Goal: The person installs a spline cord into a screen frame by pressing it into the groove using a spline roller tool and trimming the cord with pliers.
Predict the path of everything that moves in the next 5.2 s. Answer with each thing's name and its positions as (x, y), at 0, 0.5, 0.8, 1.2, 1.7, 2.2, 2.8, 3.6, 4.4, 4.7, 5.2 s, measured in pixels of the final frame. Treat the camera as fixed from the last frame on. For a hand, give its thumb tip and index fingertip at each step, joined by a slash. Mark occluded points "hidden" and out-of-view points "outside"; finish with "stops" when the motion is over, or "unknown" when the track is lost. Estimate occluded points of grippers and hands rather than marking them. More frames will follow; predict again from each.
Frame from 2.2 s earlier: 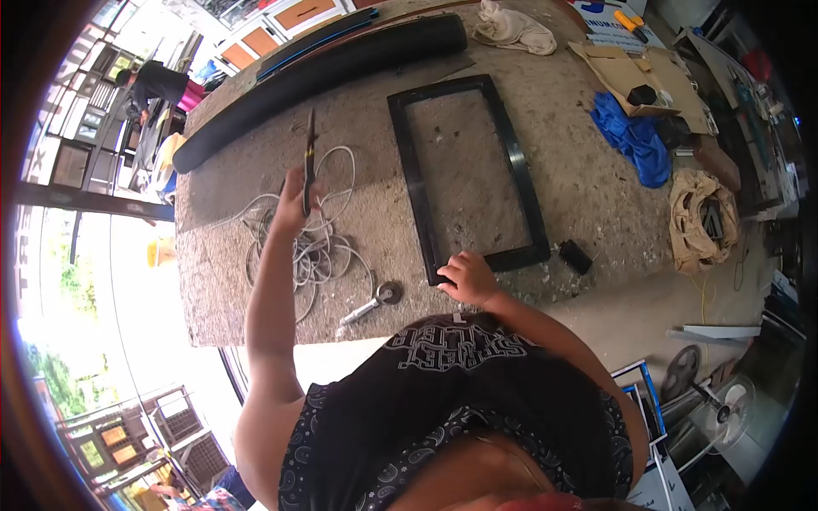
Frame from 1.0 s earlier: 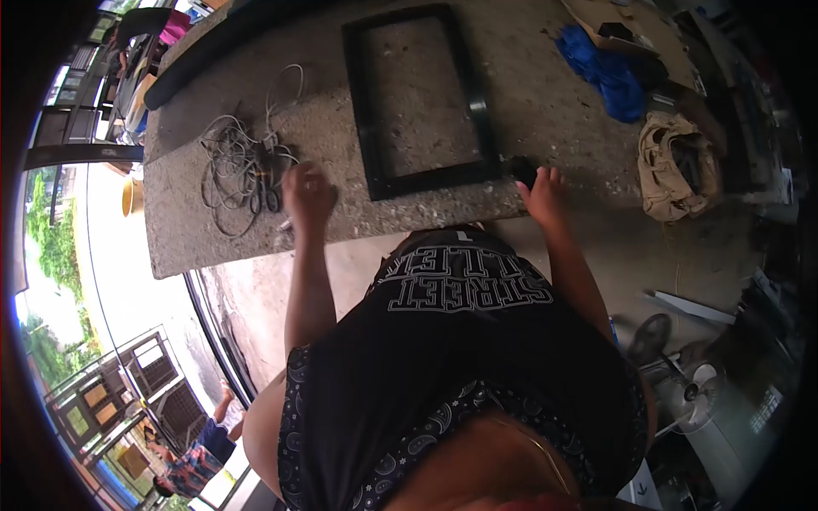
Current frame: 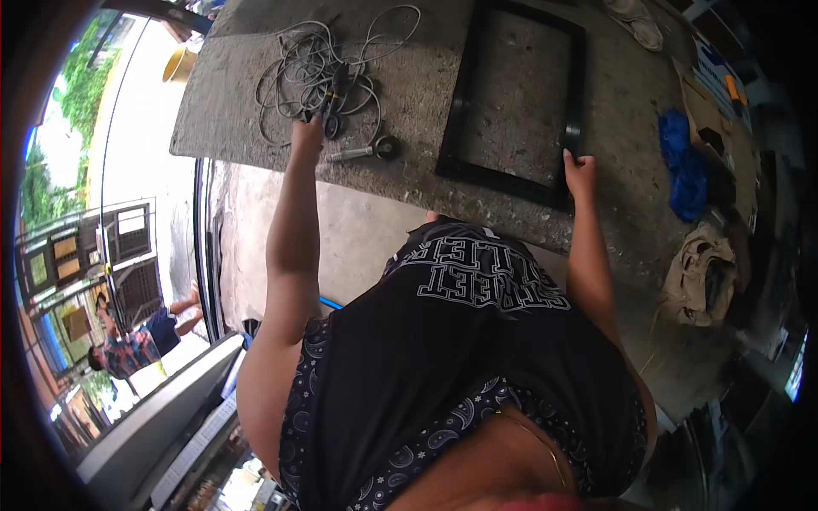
black screen frame with mesh: (515, 98) (528, 104) (567, 145) (568, 165) (576, 194) (566, 188) (566, 146) (569, 161) (562, 154) (568, 160) (571, 157)
left hand: (319, 113)/(317, 126) (358, 112)/(351, 101) (405, 137)/(402, 131) (473, 192)/(471, 193) (478, 194)/(471, 189) (374, 167)/(368, 144) (448, 168)/(457, 159) (504, 194)/(518, 191) (513, 155)/(526, 138) (575, 166)/(576, 136) (565, 43)/(545, 37)
right hand: (563, 149)/(577, 159) (583, 152)/(597, 161) (613, 198)/(623, 206) (599, 203)/(616, 206) (526, 235)/(535, 226) (502, 235)/(523, 222) (484, 218)/(514, 217) (491, 218)/(518, 216) stops

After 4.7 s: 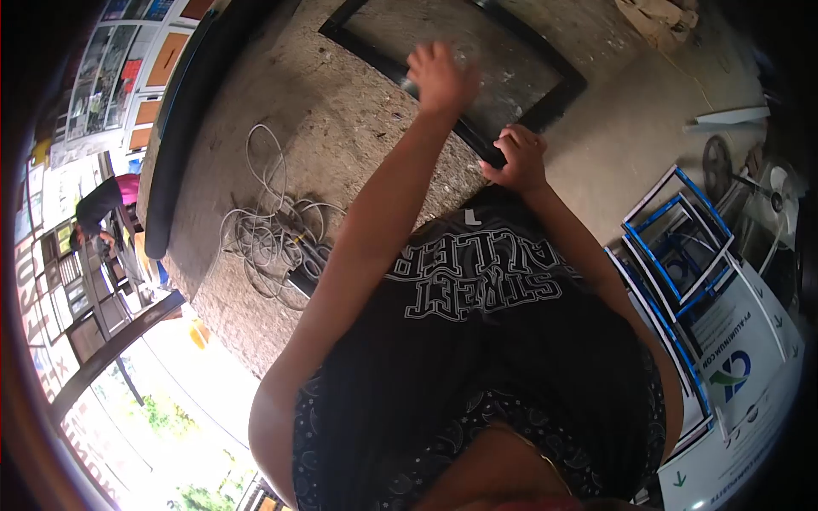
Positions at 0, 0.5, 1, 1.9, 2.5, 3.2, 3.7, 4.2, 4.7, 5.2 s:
black screen frame with mesh: (467, 61) (468, 52) (460, 54) (459, 58) (460, 56) (468, 20) (487, 30) (494, 58) (498, 62) (492, 65)
left hand: (476, 58)/(445, 40) (344, 6)/(332, 21) (330, 26)/(326, 37) (330, 32)/(323, 37) (320, 38)/(319, 50) (351, 54)/(343, 61) (387, 94)/(381, 98) (432, 151)/(427, 155) (438, 152)/(431, 159) (442, 156)/(434, 158)
right hand: (485, 164)/(499, 146) (489, 162)/(502, 146) (491, 161)/(504, 149) (491, 156)/(495, 149) (513, 123)/(524, 95) (589, 85)/(606, 76) (595, 66)/(591, 71) (572, 68)/(586, 64) (477, 166)/(462, 147) (465, 169)/(451, 156)

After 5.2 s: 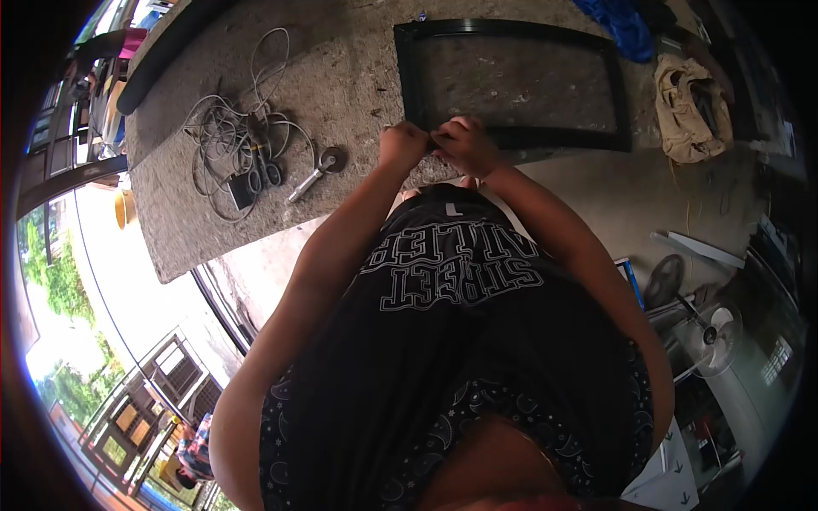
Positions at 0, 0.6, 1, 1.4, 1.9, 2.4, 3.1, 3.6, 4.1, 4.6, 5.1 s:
metal-handled spline roller: (316, 175) (324, 175) (406, 75) (404, 48) (424, 42) (423, 48) (431, 61) (441, 122) (435, 61) (424, 51) (436, 131)
left hand: (425, 135)/(417, 134) (322, 195)/(311, 196) (400, 89)/(410, 99) (401, 62)/(390, 71) (421, 53)/(405, 61) (417, 65)/(403, 69) (424, 80)/(408, 85) (433, 146)/(418, 146) (424, 85)/(409, 88) (412, 74)/(397, 72) (428, 152)/(414, 150)
right hand: (439, 155)/(434, 138) (439, 153)/(433, 136) (441, 153)/(440, 138) (444, 143)/(442, 140) (444, 144)/(444, 143) (445, 143)/(445, 143) (444, 139)/(443, 138) (443, 152)/(440, 137) (445, 137)/(444, 136) (442, 141)/(442, 137) (444, 153)/(438, 137)

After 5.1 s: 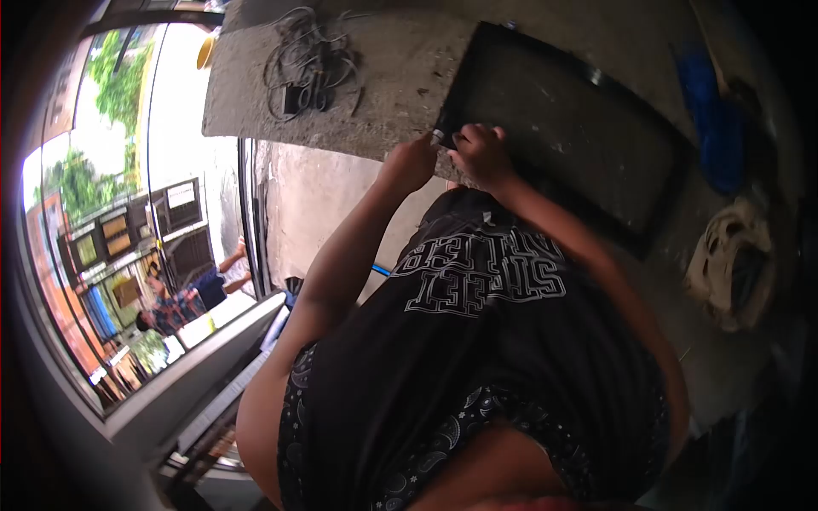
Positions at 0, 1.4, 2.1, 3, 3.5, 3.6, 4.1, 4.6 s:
black-handled scissors: (317, 84) (243, 110) (254, 113) stops
metal-handled spline roller: (436, 137) (304, 123) (304, 123) (324, 128) (348, 149) (360, 159) (417, 136) (436, 124)
tangled grey spline cord: (307, 57) (297, 60) (213, 95) (265, 72) (301, 59) (309, 55) (314, 53) (320, 51)
left hand: (435, 150)/(428, 141) (265, 105)/(254, 108) (255, 97)/(243, 97) (342, 141)/(335, 136) (362, 168)/(359, 168) (369, 177)/(368, 178) (419, 158)/(420, 163) (430, 138)/(430, 149)
right hand: (454, 157)/(456, 141) (359, 83)/(372, 79) (285, 71)/(294, 84) (448, 9)/outside outside (481, 24)/(485, 18) (466, 100)/(468, 87) (457, 100)/(463, 86)

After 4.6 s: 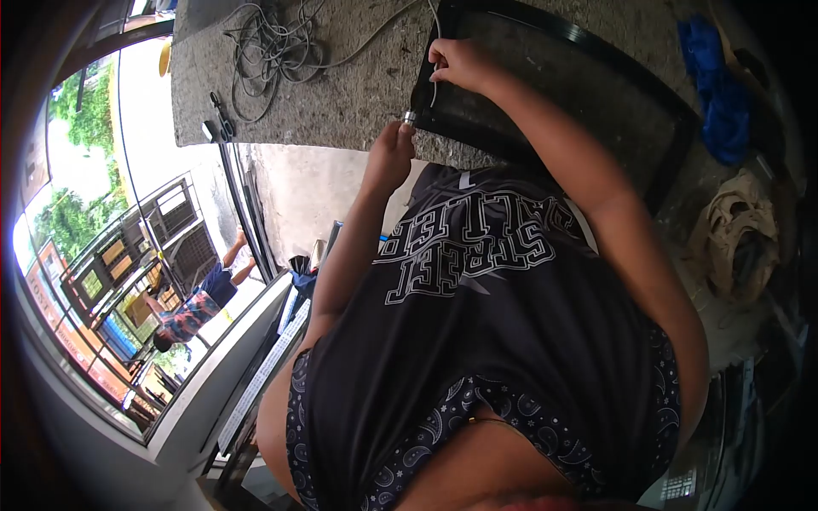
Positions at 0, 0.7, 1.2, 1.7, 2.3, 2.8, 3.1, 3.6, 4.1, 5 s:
left hand: (406, 127)/(408, 137) (409, 130)/(407, 141) (416, 130)/(406, 135) (421, 131)/(408, 135) (402, 124)/(395, 138) (408, 137)/(401, 149) (413, 142)/(408, 149) (415, 138)/(408, 145) (417, 129)/(406, 135) (424, 122)/(411, 129)
right hand: (430, 78)/(436, 61) (430, 81)/(439, 64) (431, 82)/(440, 65) (453, 54)/(457, 41) (438, 87)/(441, 90) (431, 91)/(433, 93) (437, 97)/(436, 96) (434, 98)/(431, 91) (436, 84)/(421, 73) (429, 24)/(433, 6)

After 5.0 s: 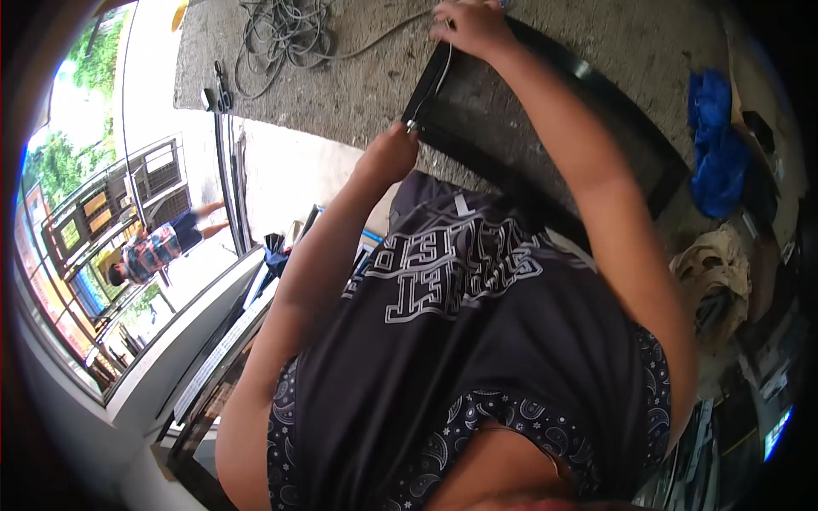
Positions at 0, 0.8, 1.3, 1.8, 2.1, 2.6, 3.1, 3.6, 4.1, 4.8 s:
metal-handled spline roller: (412, 126) (414, 122) (414, 124) (415, 122) (415, 125) (437, 77) (435, 79) (455, 44) (460, 40) (455, 45)
tangled grey spline cord: (281, 32) (289, 19) (282, 9) (283, 26) (284, 21) (287, 16) (290, 16) (281, 24) (258, 37) (284, 21)
left hand: (415, 130)/(402, 134) (417, 131)/(403, 131) (418, 132)/(404, 132) (416, 133)/(407, 136) (417, 133)/(401, 136) (436, 90)/(422, 98) (436, 84)/(422, 94) (455, 53)/(443, 60) (451, 62)/(448, 62) (459, 56)/(443, 59)
right hand: (439, 35)/(447, 18) outside outside outside outside outside outside outside outside outside

